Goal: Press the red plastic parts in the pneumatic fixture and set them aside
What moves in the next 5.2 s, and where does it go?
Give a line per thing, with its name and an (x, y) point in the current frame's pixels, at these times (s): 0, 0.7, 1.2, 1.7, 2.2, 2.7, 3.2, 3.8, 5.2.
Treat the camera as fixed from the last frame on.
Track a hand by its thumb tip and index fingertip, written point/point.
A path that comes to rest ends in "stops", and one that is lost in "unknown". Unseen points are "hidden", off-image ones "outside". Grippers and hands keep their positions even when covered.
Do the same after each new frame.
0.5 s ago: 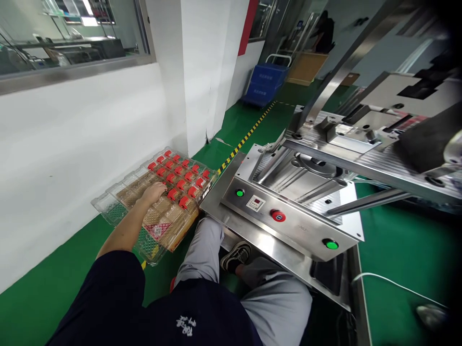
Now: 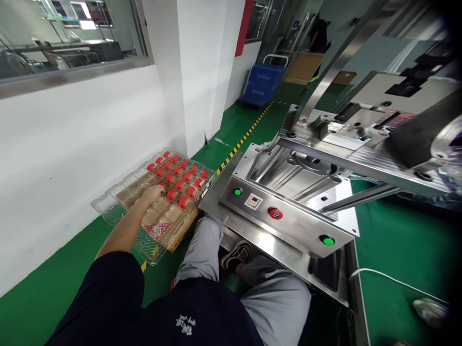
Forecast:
red plastic part: hidden hidden hidden outside (360, 278) (350, 243) (366, 125) (348, 122) (347, 121)
left hand: (160, 192)/(165, 193) (226, 245)/(227, 247) (232, 257)/(231, 255) (278, 267)/(278, 263) (319, 267)/(328, 251) (317, 239)/(316, 221) (357, 132)/(359, 124) (348, 126)/(343, 124) (232, 188)/(226, 177)

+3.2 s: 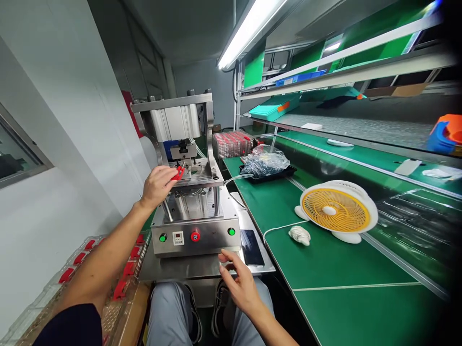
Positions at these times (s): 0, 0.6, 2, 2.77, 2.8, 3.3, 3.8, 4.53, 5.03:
left hand: (176, 178)/(178, 173) (180, 174)/(182, 172) (163, 240)/(156, 233) (167, 304)/(168, 309) (168, 306)/(169, 310) (169, 302)/(169, 311) (172, 294)/(172, 301) (183, 177)/(182, 173) (187, 175)/(185, 170)
right hand: (223, 267)/(219, 253) (227, 268)/(224, 255) (232, 231)/(238, 224) (301, 259)/(305, 257) (303, 260)/(307, 259) (300, 263)/(300, 263) (298, 265)/(296, 265) stops

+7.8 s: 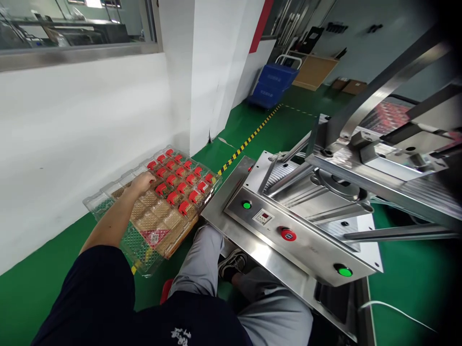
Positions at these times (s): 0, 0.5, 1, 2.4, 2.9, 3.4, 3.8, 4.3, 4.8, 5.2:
red plastic part: hidden hidden hidden hidden hidden outside outside (293, 299) (286, 298) (332, 214)
left hand: (154, 184)/(155, 185) (154, 182)/(158, 179) (221, 249)/(230, 247) unknown

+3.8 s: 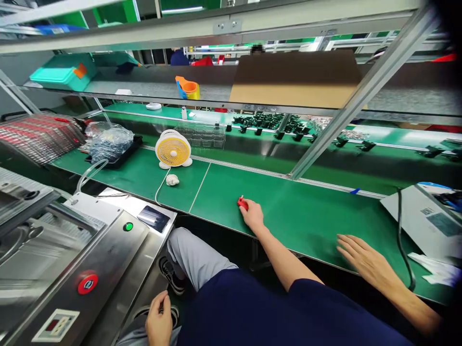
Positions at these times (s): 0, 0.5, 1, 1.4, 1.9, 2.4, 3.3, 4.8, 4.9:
red plastic part: (243, 204) (148, 296) (140, 316) outside outside outside outside outside outside
left hand: (165, 296)/(167, 293) (151, 312)/(147, 297) (149, 321)/(138, 311) outside outside outside outside outside outside
right hand: (241, 207)/(239, 202) (152, 307)/(147, 295) (152, 319)/(140, 320) (163, 308)/(153, 315) (167, 300)/(163, 308) (166, 302)/(165, 309) unknown

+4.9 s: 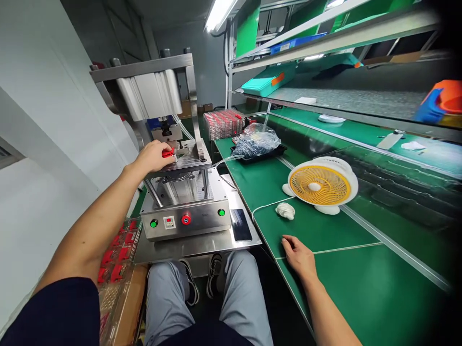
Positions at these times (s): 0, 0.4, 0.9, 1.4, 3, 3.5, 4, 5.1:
red plastic part: (168, 153) (165, 151) (167, 151) (156, 169) (38, 287) (51, 283) (48, 280) (48, 280)
left hand: (174, 159)/(171, 153) (173, 158)/(169, 152) (175, 159)/(168, 155) (161, 171)/(162, 161) (44, 293)/(46, 286) (47, 298)/(49, 297) (66, 272)/(70, 266) (172, 286)/(175, 285)

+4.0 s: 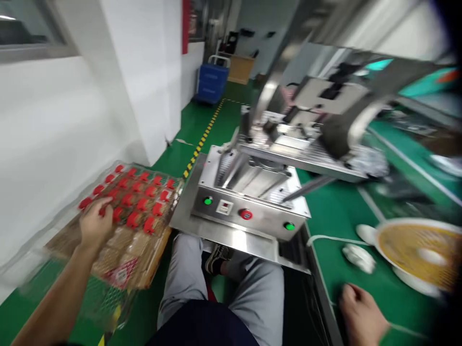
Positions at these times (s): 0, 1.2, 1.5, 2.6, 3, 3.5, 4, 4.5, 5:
red plastic part: hidden hidden hidden hidden hidden outside outside outside (309, 279)
left hand: (108, 205)/(110, 200) (196, 259)/(197, 258) (197, 265)/(198, 263) (210, 272)/(213, 272) (212, 272)/(215, 270) (221, 268)/(218, 270) (224, 276)/(220, 271) (242, 286)/(234, 279) (279, 280)/(298, 272)
right hand: (347, 287)/(339, 286) (352, 282)/(343, 275) (354, 285)/(344, 278) (350, 284)/(341, 277) (351, 283)/(341, 276) (363, 288)/(358, 286) outside outside (301, 293)/(294, 272)

